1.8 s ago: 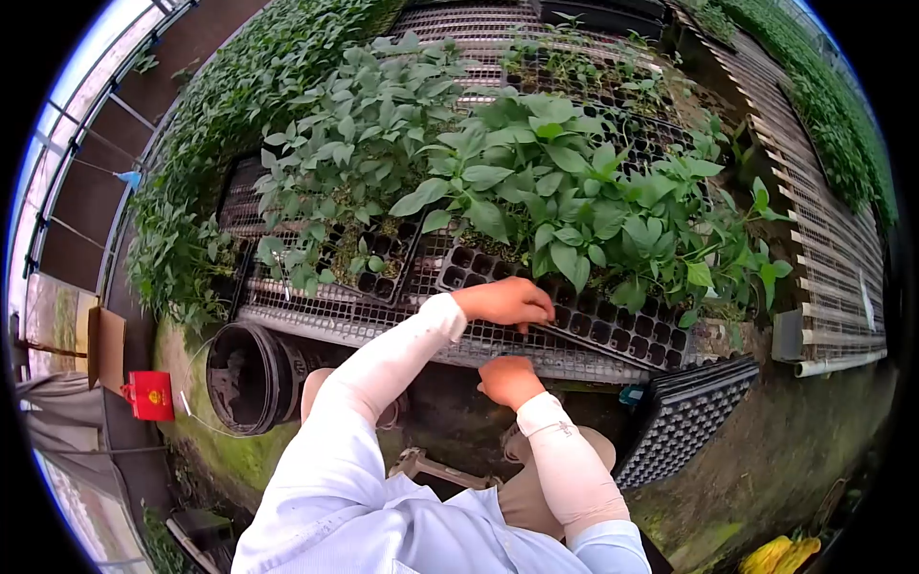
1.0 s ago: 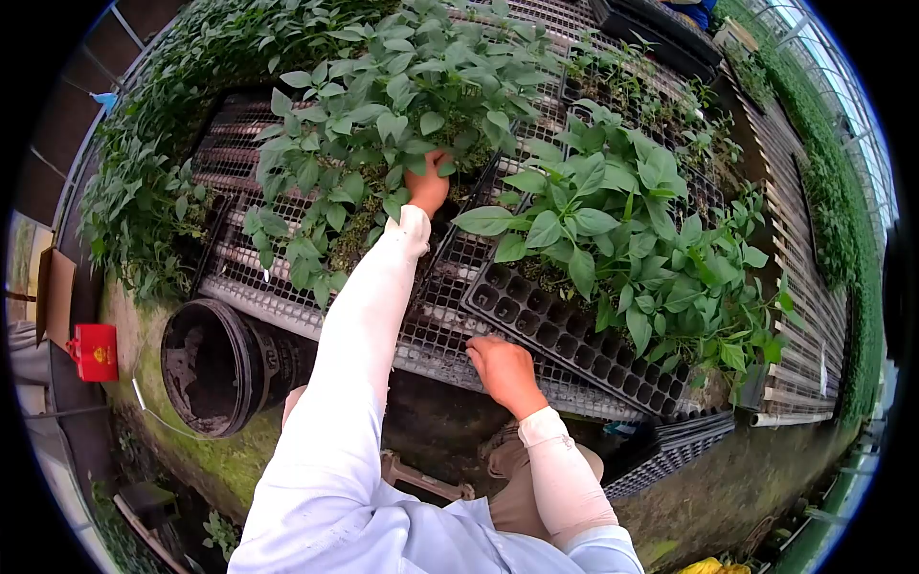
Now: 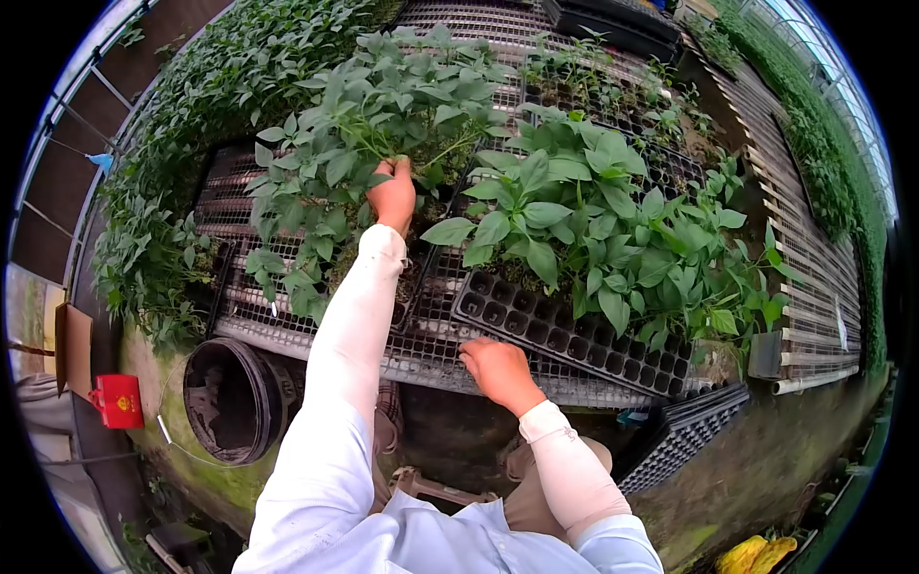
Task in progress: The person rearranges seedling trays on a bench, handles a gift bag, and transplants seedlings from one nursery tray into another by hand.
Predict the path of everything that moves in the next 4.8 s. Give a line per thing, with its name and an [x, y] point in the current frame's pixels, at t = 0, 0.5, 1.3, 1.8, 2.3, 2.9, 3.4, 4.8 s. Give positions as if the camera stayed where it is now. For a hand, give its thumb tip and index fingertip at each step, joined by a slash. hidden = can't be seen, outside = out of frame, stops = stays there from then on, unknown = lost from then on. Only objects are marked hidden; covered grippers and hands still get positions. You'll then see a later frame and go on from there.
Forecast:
small leafy seedling with soil plug: [399, 151] [399, 260] [650, 386] [684, 372] [696, 349] [680, 334] [692, 325] [675, 328]
left hand: [404, 159]/[405, 166] [440, 293]/[448, 294] [685, 373]/[682, 369] [698, 353]/[698, 350] [687, 345]/[691, 342] [687, 340]/[694, 329] [687, 353]/[689, 338] [662, 358]/[664, 351]
right hand: [465, 360]/[468, 354] [483, 373]/[498, 329] [587, 426]/[583, 427] [550, 421]/[546, 414] [547, 423]/[542, 417] [527, 407]/[522, 400] [527, 419]/[521, 412] [513, 422]/[509, 414]

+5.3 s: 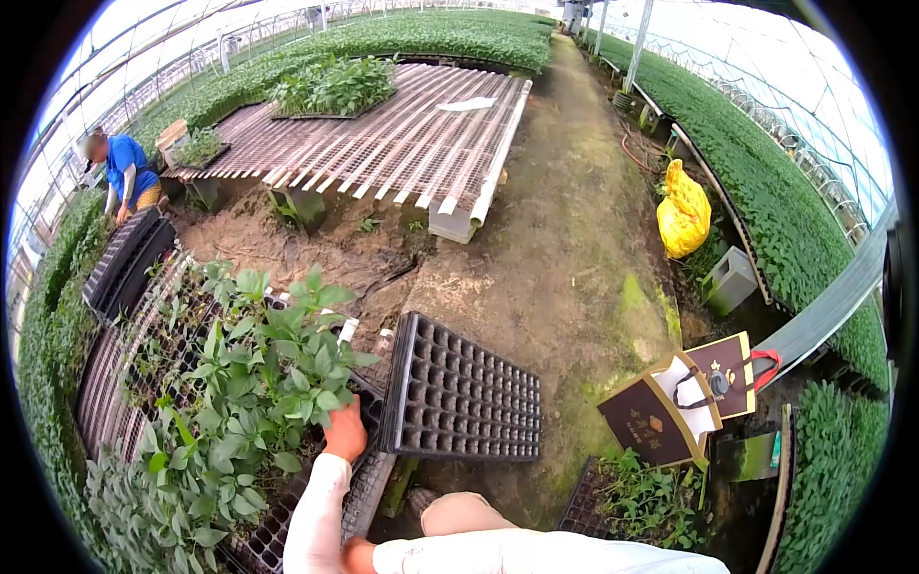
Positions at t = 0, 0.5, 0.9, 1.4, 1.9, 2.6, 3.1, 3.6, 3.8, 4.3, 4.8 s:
broad-leaved seedling: hidden hidden hidden outside [171, 571] [165, 531] [178, 563] [196, 568] [243, 544] [296, 400] [312, 376]
left hand: [354, 419]/[354, 395] [333, 492]/[330, 467] outside outside outside outside outside outside outside outside/[258, 565] outside/[260, 563]
right hand: [355, 572]/[354, 568] [338, 571]/[317, 558] outside outside outside [195, 559]/[197, 553] outside outside [265, 557]/[263, 550] [308, 437]/[314, 427] [310, 413]/[320, 407]

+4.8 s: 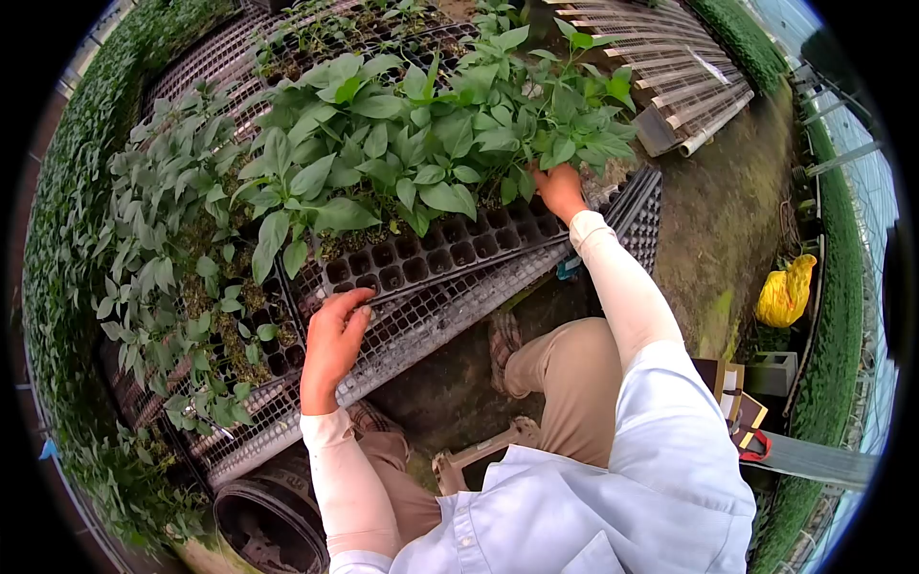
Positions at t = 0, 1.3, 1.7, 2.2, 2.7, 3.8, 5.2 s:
broad-leaved seedling: [560, 143] [540, 159] [522, 158] hidden hidden hidden hidden
leafy green seedling: hidden hidden hidden hidden [171, 329] [161, 328] [273, 288]
left hand: [366, 312]/[368, 292] [362, 323]/[361, 303] [338, 327]/[336, 306] [260, 356]/[259, 345] [204, 376]/[180, 376] [189, 395]/[183, 387] [361, 368]/[352, 320]
right hand: [531, 171]/[539, 173] [519, 201]/[522, 202] [506, 189]/[515, 182] [460, 281]/[459, 280] [222, 339]/[217, 332] [192, 330]/[196, 323] [338, 351]/[345, 336]

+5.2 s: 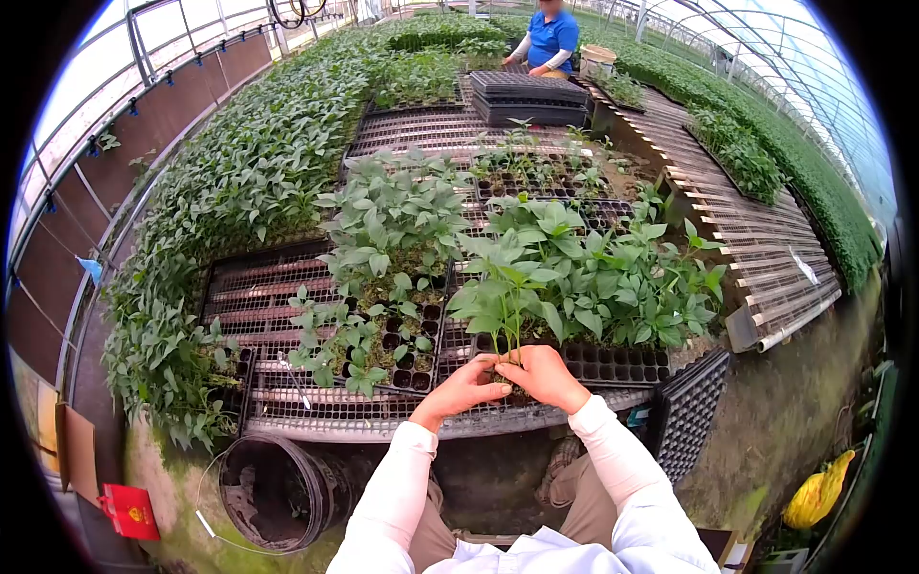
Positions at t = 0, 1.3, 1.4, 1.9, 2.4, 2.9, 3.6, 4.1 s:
leafy green seedling: [500, 309] [648, 332] [643, 332] [621, 314] hidden hidden hidden hidden
long-stemmed seedling: [514, 309] [509, 300] [511, 301] [538, 310] [579, 320] [689, 353] [660, 340] hidden
long-stemmed seedling: [505, 313] [502, 301] [504, 302] [528, 314] [560, 321] [508, 309] [530, 314] [625, 349]
left hand: [505, 387]/[508, 362] [525, 363]/[537, 357] [527, 365]/[538, 360] [545, 373]/[556, 356] [558, 384]/[573, 361] [544, 360]/[552, 353] [556, 379]/[568, 366] [584, 392]/[606, 367]
right hand: [502, 367]/[505, 365] [621, 350]/[625, 351] [620, 351]/[624, 353] [590, 371]/[587, 365] [576, 381]/[574, 375] [656, 386]/[654, 383] [639, 357]/[639, 360] [591, 397]/[591, 394]

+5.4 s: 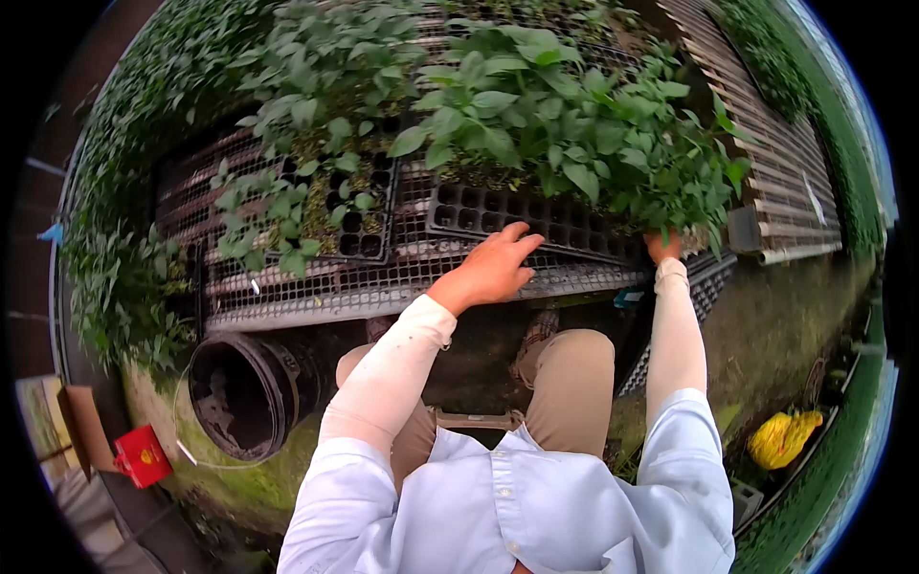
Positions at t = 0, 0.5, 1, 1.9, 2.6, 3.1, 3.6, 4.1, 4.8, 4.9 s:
tall broad-leaved seedling: hidden hidden hidden [361, 79] [354, 72] [340, 87] [376, 80] [484, 136] [622, 198] [638, 196]
leafy seedling with soil plug: hidden hidden hidden hidden hidden [313, 95] [334, 85] [474, 157] [508, 173] [513, 175]
left hand: [525, 271]/[536, 235] [350, 208]/[350, 203] [265, 196]/[259, 188] [266, 196]/[267, 188] [265, 197]/[265, 188] [266, 197]/[267, 188] [333, 176]/[311, 143] [476, 230]/[484, 207] [522, 231]/[523, 229] [525, 228]/[527, 224]
right hand: [644, 232]/[650, 225] [553, 252]/[554, 248] [356, 146]/[359, 146] [336, 119]/[345, 118] [327, 113]/[334, 108] [324, 128]/[329, 124] [332, 127]/[350, 118] [490, 214]/[495, 204] [599, 220]/[597, 231] [613, 211]/[610, 219]

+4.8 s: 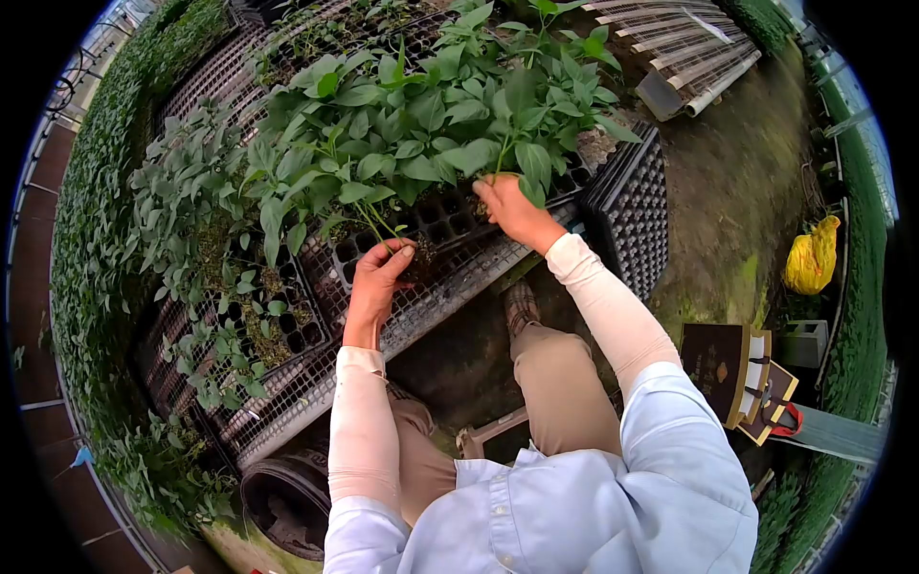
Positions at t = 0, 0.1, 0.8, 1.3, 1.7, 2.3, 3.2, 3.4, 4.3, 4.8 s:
tall broad-leaved seedling: [504, 148] [521, 134] [508, 161] [507, 156] [507, 156] [507, 156] hidden hidden hidden hidden
leafy seedling with soil plug: [365, 208] [369, 207] [448, 149] [472, 159] [444, 166] [442, 164] hidden hidden hidden hidden
short thin seedling with soil plug: hidden hidden hidden hidden hidden hidden hidden [175, 370] [197, 343] [122, 314]
left hand: [409, 250]/[411, 246] [409, 246]/[411, 241] [471, 190]/[466, 181] [479, 203]/[476, 197] [445, 206]/[445, 204] [456, 203]/[452, 194] [318, 324]/[316, 310] [216, 393]/[209, 380] [209, 338]/[210, 330] [132, 309]/[141, 308]
right hand: [476, 191]/[484, 200] [490, 171]/[494, 179] [504, 190]/[505, 177] [494, 207]/[493, 199] [482, 201]/[484, 196] [485, 202]/[485, 197] [452, 227]/[447, 215] [379, 272]/[374, 261] [336, 346]/[334, 340] [341, 339]/[345, 336]

